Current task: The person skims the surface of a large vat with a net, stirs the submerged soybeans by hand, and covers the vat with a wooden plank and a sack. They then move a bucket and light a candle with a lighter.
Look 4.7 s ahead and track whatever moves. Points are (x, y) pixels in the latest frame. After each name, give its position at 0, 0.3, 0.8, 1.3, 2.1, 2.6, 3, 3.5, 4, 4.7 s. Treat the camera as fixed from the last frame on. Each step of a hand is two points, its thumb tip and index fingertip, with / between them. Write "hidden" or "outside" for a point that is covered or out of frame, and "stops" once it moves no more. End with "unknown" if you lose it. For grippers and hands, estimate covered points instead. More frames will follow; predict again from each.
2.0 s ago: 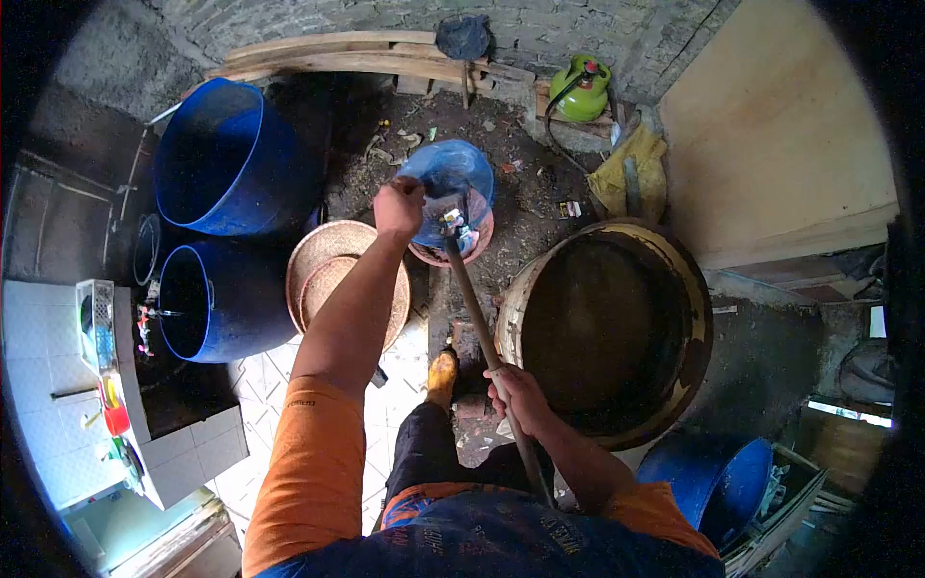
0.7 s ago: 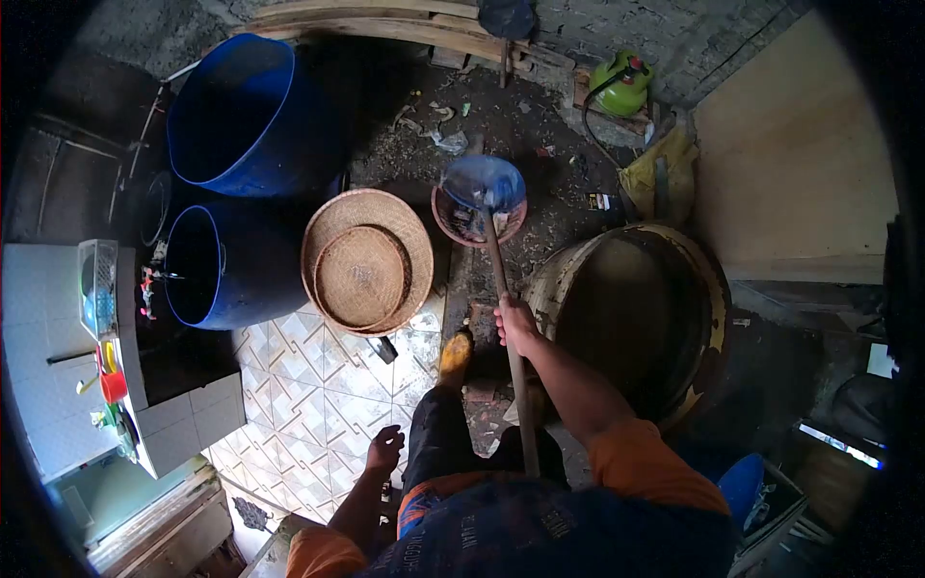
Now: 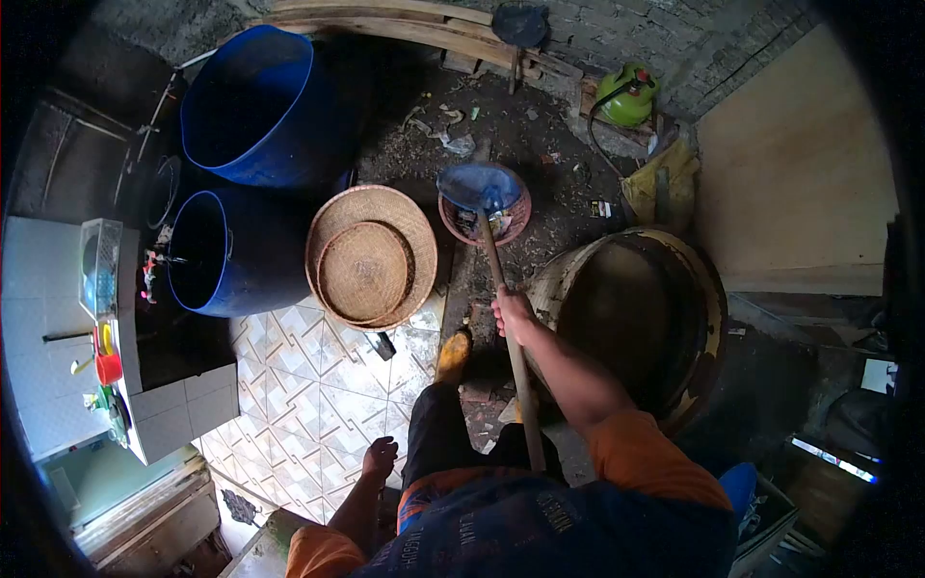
long-handled blue skimming net: (483, 214) (485, 205) (499, 220) (600, 257) (619, 360) (468, 448) (309, 483) (377, 470) (396, 472) (408, 457)
left hand: (396, 443)/(392, 437) (397, 437)/(394, 431) (402, 453)/(400, 445) (456, 469)/(448, 459) (570, 479)/(569, 460) (549, 486)/(551, 470) (412, 487)/(406, 460) (422, 508)/(422, 505) (443, 503)/(443, 505) (449, 491)/(445, 490)
right hand: (502, 284)/(496, 306) (503, 276)/(496, 299) (517, 290)/(511, 315) (614, 391)/(625, 371) (622, 463)/(635, 451) (559, 504)/(568, 486) (596, 428)/(604, 411) (580, 380)/(576, 364) (578, 319)/(577, 309) (634, 330)/(636, 332)

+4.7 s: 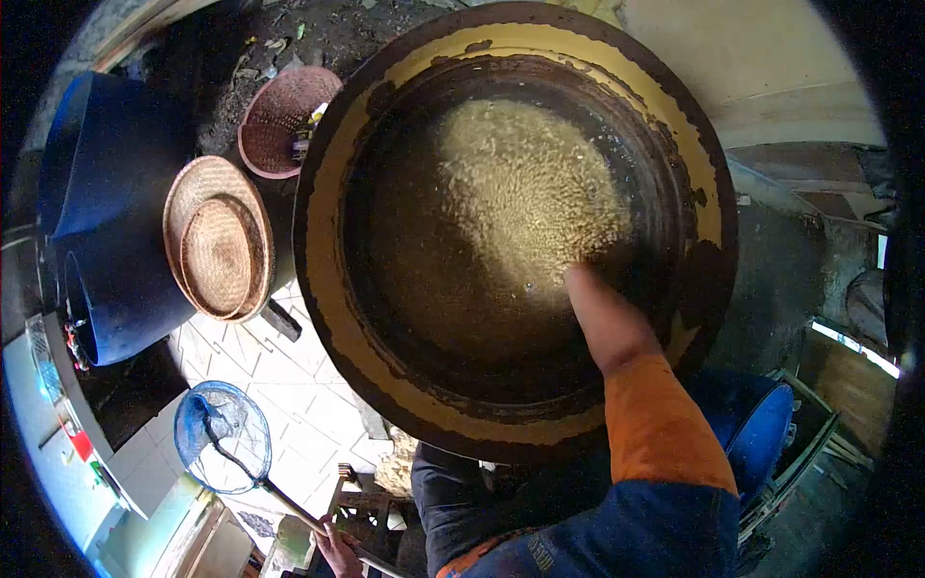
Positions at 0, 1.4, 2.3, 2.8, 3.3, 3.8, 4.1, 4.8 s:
long-handled blue skimming net: (264, 483) (275, 478) stops
left hand: (324, 520)/(329, 514) (336, 515)/(337, 508) (354, 517)/(347, 512) (345, 514)/(349, 508) stops
right hand: (577, 225)/(582, 227) (551, 247)/(560, 222) (470, 149)/(467, 138) (595, 202)/(597, 190) (486, 278)/(502, 268) (510, 242)/(517, 223) (565, 193)/(579, 188) (405, 260)/(408, 239)

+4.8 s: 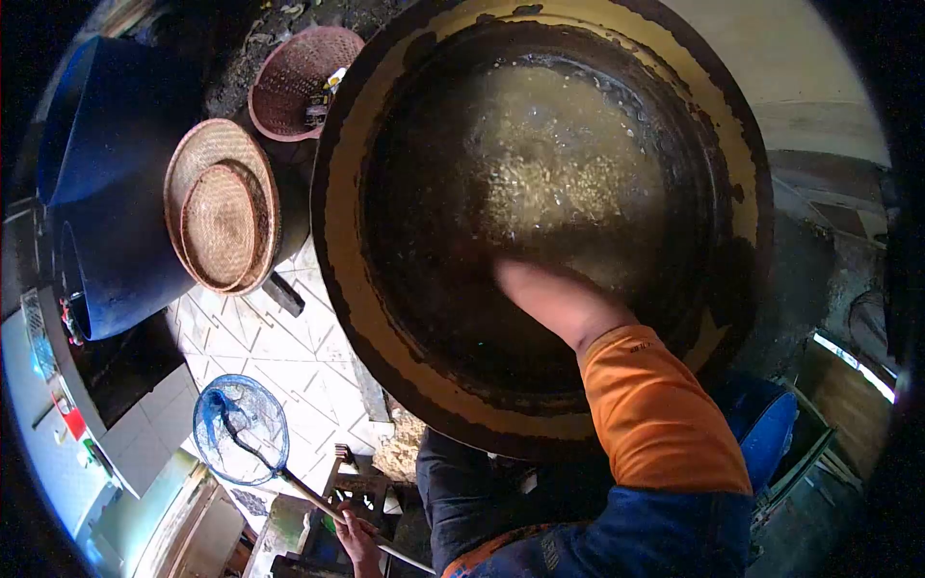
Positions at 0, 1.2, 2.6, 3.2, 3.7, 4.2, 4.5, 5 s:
long-handled blue skimming net: (282, 471) (290, 470) (232, 483) hidden hidden (681, 380) (693, 434) (728, 428)
left hand: (345, 507)/(347, 500) (358, 508)/(359, 501) (320, 529)/(319, 513) outside outside (341, 535)/(344, 518) (368, 534)/(366, 515) (387, 530)/(382, 507)
right hand: (429, 235)/(432, 213) (507, 222)/(515, 211) (638, 235)/(644, 222) outside outside (661, 527)/(652, 525) (664, 547)/(660, 534) (710, 493)/(699, 508)

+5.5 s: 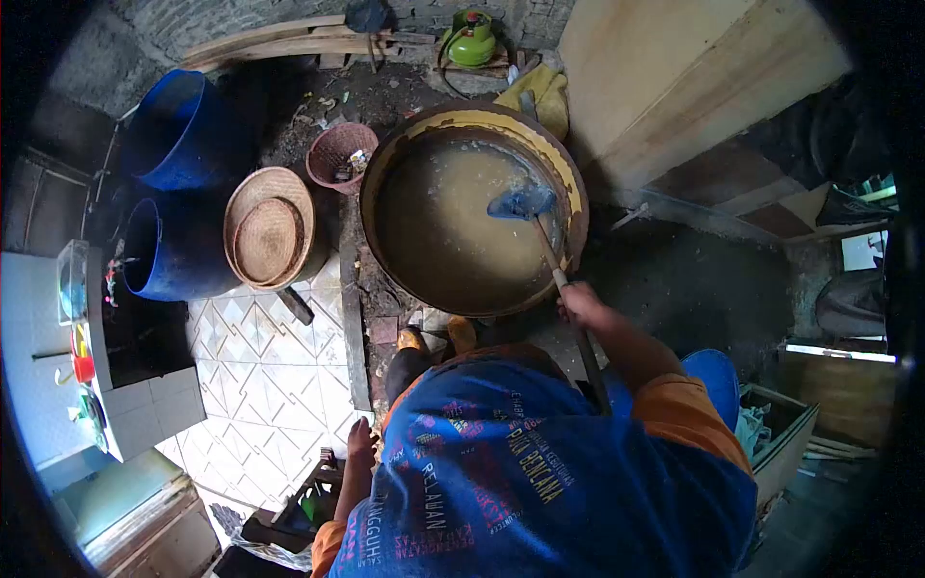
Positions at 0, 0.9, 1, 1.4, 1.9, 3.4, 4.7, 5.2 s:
long-handled blue skimming net: (533, 217) (441, 184) (428, 192) (459, 195) (562, 217) (428, 218) (522, 256) (522, 198)
left hand: (366, 414)/(365, 413) (378, 433)/(373, 430) (379, 433)/(375, 429) (382, 430)/(377, 427) (365, 421)/(368, 421) (369, 423)/(371, 424) (366, 395)/(368, 395) (367, 410)/(368, 411)
right hand: (563, 286)/(558, 290) (503, 242)/(500, 246) (496, 250)/(494, 253) (563, 259)/(562, 252) (658, 229)/(655, 213) (505, 266)/(508, 271) (574, 336)/(571, 344) (560, 265)/(557, 267)

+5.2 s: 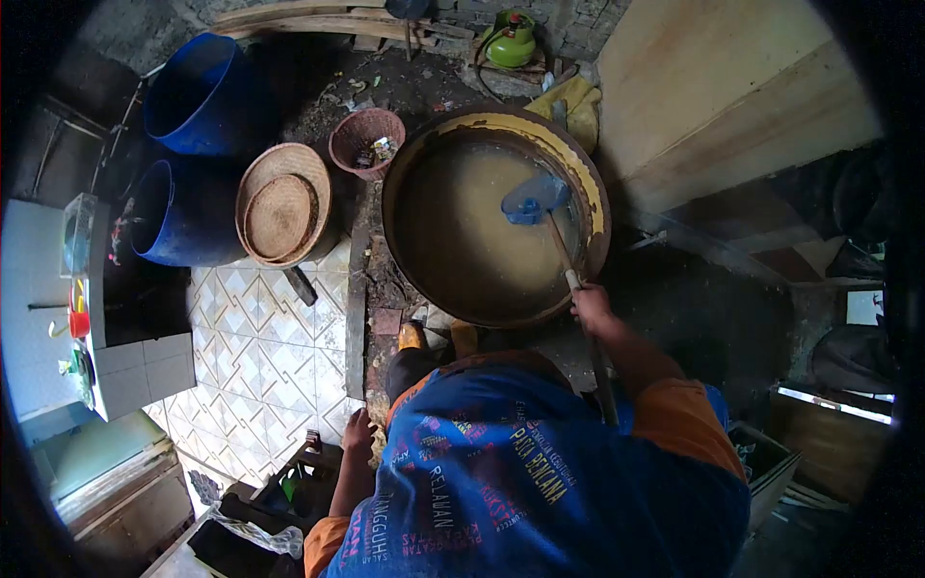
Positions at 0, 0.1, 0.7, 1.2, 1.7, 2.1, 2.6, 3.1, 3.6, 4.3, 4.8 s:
long-handled blue skimming net: (548, 212) (536, 201) (464, 183) (532, 183) (570, 233) (536, 271) (474, 267) (449, 210) (506, 200) (559, 247) (533, 196)
right hand: (576, 286)/(573, 287) (566, 276)/(565, 275) (519, 263)/(516, 260) (639, 241)/(641, 228) (669, 217)/(665, 207) (641, 262)/(634, 247) (569, 304)/(571, 301) (510, 276)/(512, 279) (559, 301)/(555, 304) (579, 340)/(582, 341) (563, 266)/(559, 266)

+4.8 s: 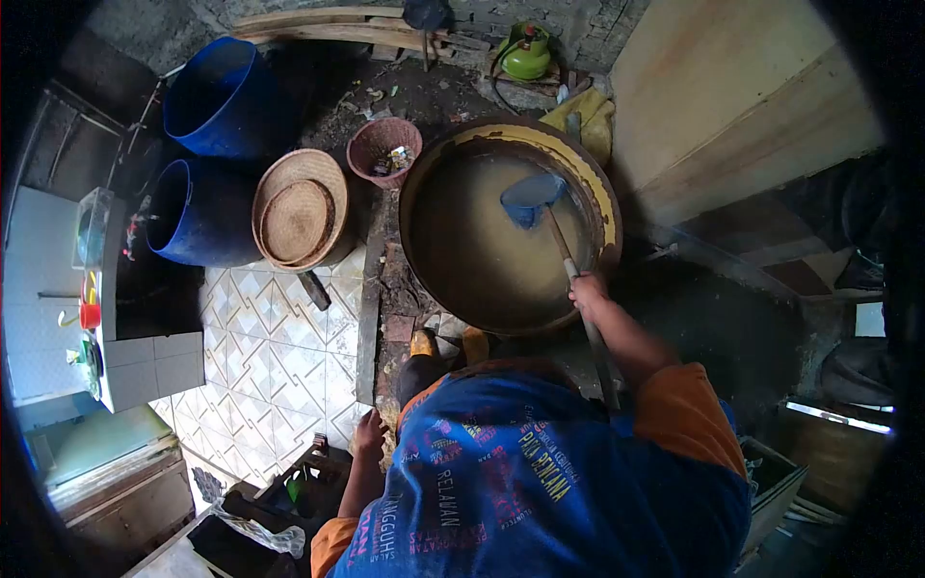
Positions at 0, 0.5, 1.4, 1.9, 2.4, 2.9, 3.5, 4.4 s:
long-handled blue skimming net: (546, 207) (499, 186) (583, 247) (526, 286) (468, 243) (529, 254) (574, 257) (494, 187)
right hand: (575, 275)/(571, 276) (539, 265)/(536, 265) (674, 281)/(674, 268) (627, 316)/(626, 305) (545, 306)/(545, 301) (584, 356)/(579, 357) (587, 336)/(583, 343) (535, 265)/(534, 267)

